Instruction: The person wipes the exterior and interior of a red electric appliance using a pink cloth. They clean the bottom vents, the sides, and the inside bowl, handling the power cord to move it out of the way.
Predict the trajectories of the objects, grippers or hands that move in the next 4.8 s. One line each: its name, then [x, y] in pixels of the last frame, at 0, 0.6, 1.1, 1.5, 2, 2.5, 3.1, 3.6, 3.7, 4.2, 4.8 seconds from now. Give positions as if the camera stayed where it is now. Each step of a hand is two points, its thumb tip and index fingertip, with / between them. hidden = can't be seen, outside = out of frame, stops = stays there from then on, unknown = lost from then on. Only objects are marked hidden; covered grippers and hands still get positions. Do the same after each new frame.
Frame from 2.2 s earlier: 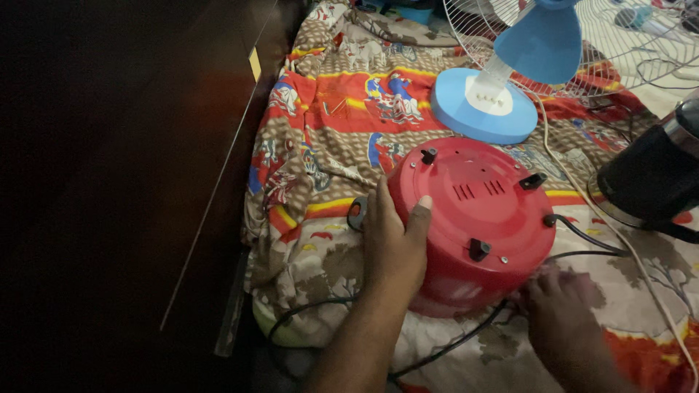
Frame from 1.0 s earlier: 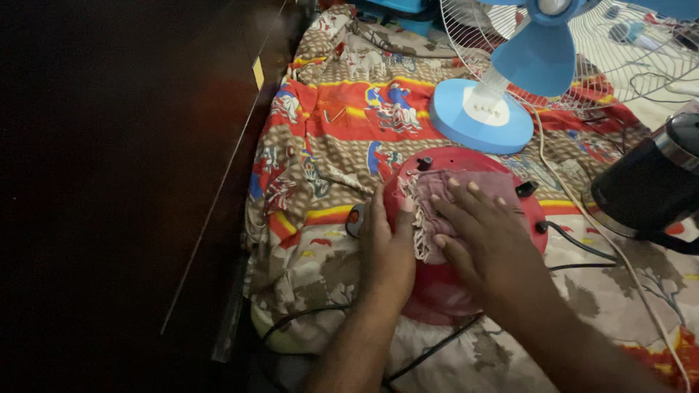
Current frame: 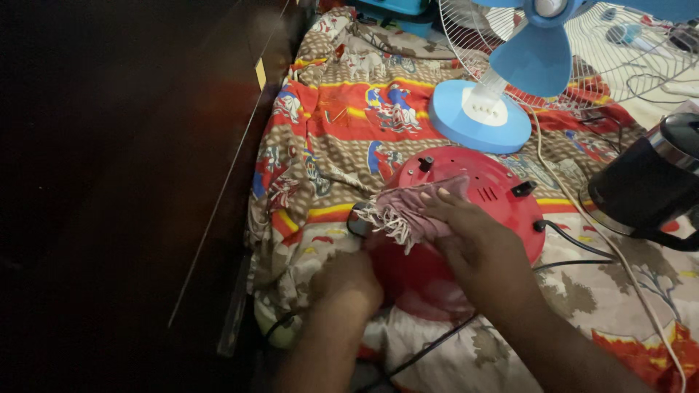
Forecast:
pink fringed cloth: [411, 211] [417, 222] [483, 168] [480, 174] [462, 171] [463, 167] [445, 182] [470, 185] [475, 183] [489, 174] [544, 168]
black power cord with plug: [428, 349] [445, 349] [476, 232] [453, 197] [451, 353] [453, 361] [455, 366] [461, 357] [460, 353] [459, 357] [492, 203]
left hand: [368, 283]/[361, 272] [394, 299]/[379, 268] [463, 243]/[440, 206] [445, 213]/[439, 172] [458, 223]/[447, 225] [460, 227]/[460, 227] [459, 237]/[464, 228] [482, 243]/[481, 226] [484, 244]/[480, 232] [479, 231]/[473, 234] [473, 215]/[488, 232]
right hand: [440, 242]/[429, 204] [440, 251]/[426, 213] [523, 184]/[499, 190] [516, 186]/[488, 180] [456, 219]/[450, 186] [477, 207]/[462, 175] [476, 215]/[462, 165] [481, 174]/[466, 170] [494, 166]/[472, 176] [532, 174]/[502, 153] [597, 161]/[532, 146]

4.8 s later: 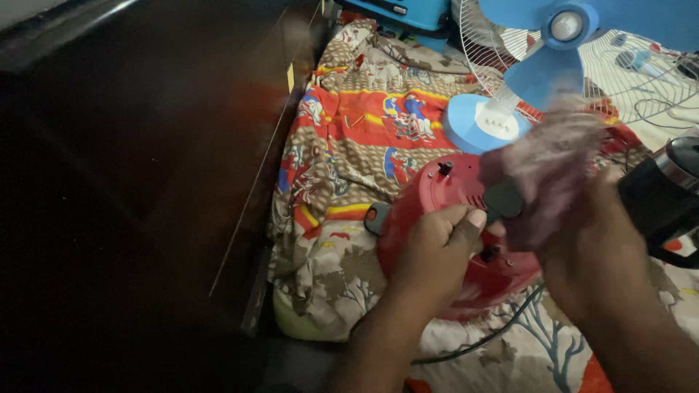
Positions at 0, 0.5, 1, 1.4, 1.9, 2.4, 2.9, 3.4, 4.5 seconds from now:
pink fringed cloth: [546, 175] [479, 206] [477, 205] [493, 179] [467, 202] [459, 191] [456, 191] [469, 202] [475, 199]
black power cord with plug: [500, 203] [486, 342] [485, 341] [486, 343] [488, 342] [485, 349] [489, 343] stops
left hand: [481, 216]/[493, 233] [457, 232]/[466, 230] [452, 235]/[458, 220] [448, 218]/[453, 224] [453, 229]/[460, 223] [452, 224]/[466, 218] [461, 233]/[476, 231] [452, 224]/[466, 216] [467, 247]/[475, 227]
right hand: [593, 170]/[536, 155] [509, 193]/[508, 193] [506, 202]/[504, 210] [534, 179]/[501, 194] [492, 198]/[502, 206] [469, 212]/[488, 188] [485, 212]/[492, 192] [520, 199]/[511, 200] [498, 204]/[486, 185]

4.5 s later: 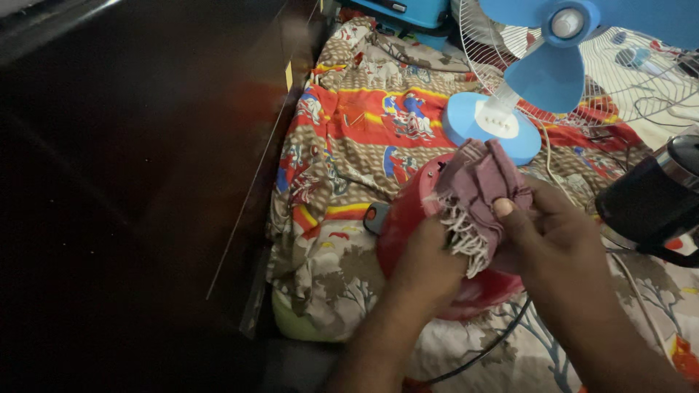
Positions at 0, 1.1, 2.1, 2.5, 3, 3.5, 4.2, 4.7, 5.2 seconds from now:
pink fringed cloth: [481, 199] [501, 197] [491, 182] [548, 198] [582, 216] [519, 192] [457, 208] [474, 242] [494, 232]
black power cord with plug: [491, 345] [485, 350] [489, 356] [512, 209] [583, 172] [511, 159] [470, 341] [462, 348] [463, 351]
left hand: [472, 248]/[481, 227] [477, 240]/[480, 236] [461, 205]/[474, 165] [551, 217]/[534, 167] [574, 185]/[581, 163] [507, 171]/[517, 151] [448, 161]/[454, 145] [463, 177]/[468, 160] [491, 175]/[493, 149]
right hand: [504, 204]/[492, 185] [545, 191]/[521, 169] [500, 207]/[484, 195] [538, 248]/[518, 224] [553, 242]/[545, 207] [511, 212]/[496, 202] [462, 238]/[439, 228] [477, 253]/[458, 232] [486, 256]/[467, 231]

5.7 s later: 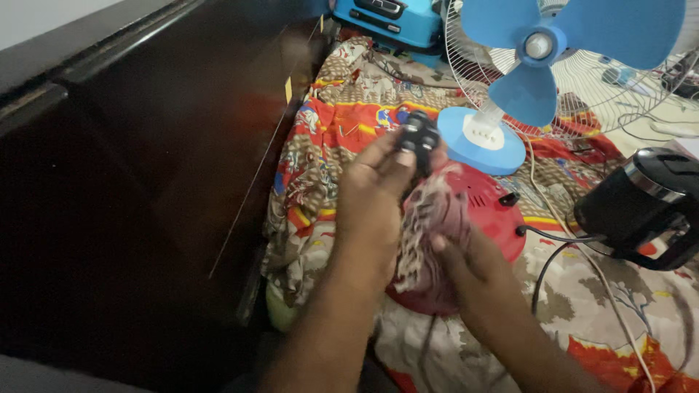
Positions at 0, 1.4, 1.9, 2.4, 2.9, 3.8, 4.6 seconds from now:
pink fringed cloth: [434, 231] [437, 228] [436, 234] [438, 242] [435, 247] [439, 228] [444, 260]
black power cord with plug: [415, 153] [374, 191] [383, 178] [387, 183] [390, 182] [380, 175] [400, 199]
left hand: [413, 149]/[427, 134] [329, 129]/[331, 111] [337, 142]/[335, 125] [355, 154]/[378, 154] [372, 163]/[398, 168] [416, 174]/[452, 188] [370, 158]/[397, 164]
right hand: [438, 242]/[430, 222] [445, 234]/[457, 224] [446, 237]/[447, 215] [446, 249]/[455, 236] [443, 252]/[453, 239] [438, 236]/[440, 221] [448, 262]/[451, 249]

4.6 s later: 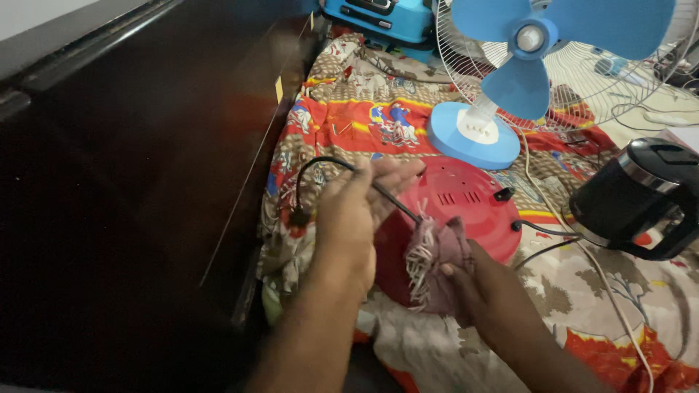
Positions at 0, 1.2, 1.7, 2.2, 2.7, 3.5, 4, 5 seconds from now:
pink fringed cloth: [439, 262] [433, 277] [430, 263] [449, 266] [436, 260] [455, 260] [456, 255] [445, 245]
black power cord with plug: [393, 201] [396, 213] [381, 174] [413, 169] [403, 169] [380, 166] [381, 166] [388, 163]
left hand: [362, 161]/[389, 166] [370, 168]/[405, 179] [393, 159]/[431, 182] [440, 184]/[465, 202] [424, 184]/[452, 198] [420, 178]/[448, 187] [423, 181]/[453, 189] [430, 182]/[457, 186]
right hand: [442, 264]/[446, 251] [439, 281]/[440, 252] [438, 265]/[441, 248] [448, 266]/[449, 241] [438, 252]/[439, 236] [459, 259]/[461, 248] [457, 250]/[466, 245] [442, 241]/[448, 235]

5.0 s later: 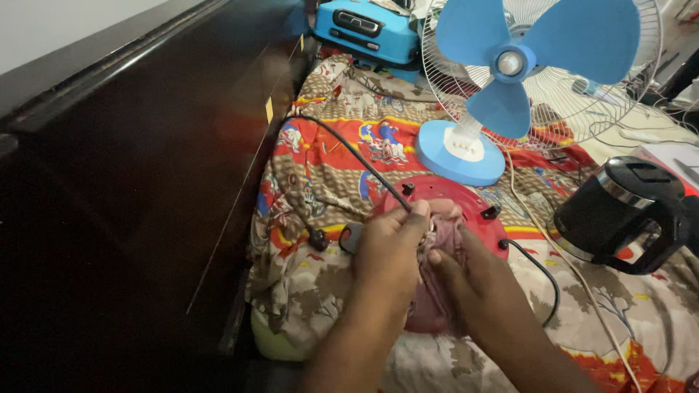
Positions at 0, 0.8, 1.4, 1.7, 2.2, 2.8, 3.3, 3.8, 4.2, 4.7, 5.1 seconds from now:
pink fringed cloth: [439, 262] [441, 293] [421, 307] [428, 279] [429, 271] [414, 261] [434, 258] [443, 255] [465, 266] [478, 258] [559, 236]
black power cord with plug: [382, 181] [401, 217] [376, 232] [369, 188] [365, 194] [349, 185] [361, 166] [368, 180] [356, 191] [343, 193] [357, 196]
left hand: [424, 201]/[450, 204] [341, 173]/[363, 168] [344, 164]/[373, 164] [407, 210]/[437, 229] [412, 209]/[432, 233] [383, 193]/[416, 207] [412, 198]/[442, 207] [421, 204]/[451, 219] [389, 201]/[416, 218] [368, 192]/[395, 203] [375, 193]/[403, 208]
right hand: [436, 259]/[441, 252] [444, 289]/[448, 277] [423, 305]/[426, 285] [432, 279]/[432, 256] [435, 271]/[443, 261] [423, 263]/[436, 259] [443, 272]/[458, 263] [461, 278]/[469, 262] [482, 280]/[482, 258] [504, 273]/[501, 241] [529, 253]/[520, 257]

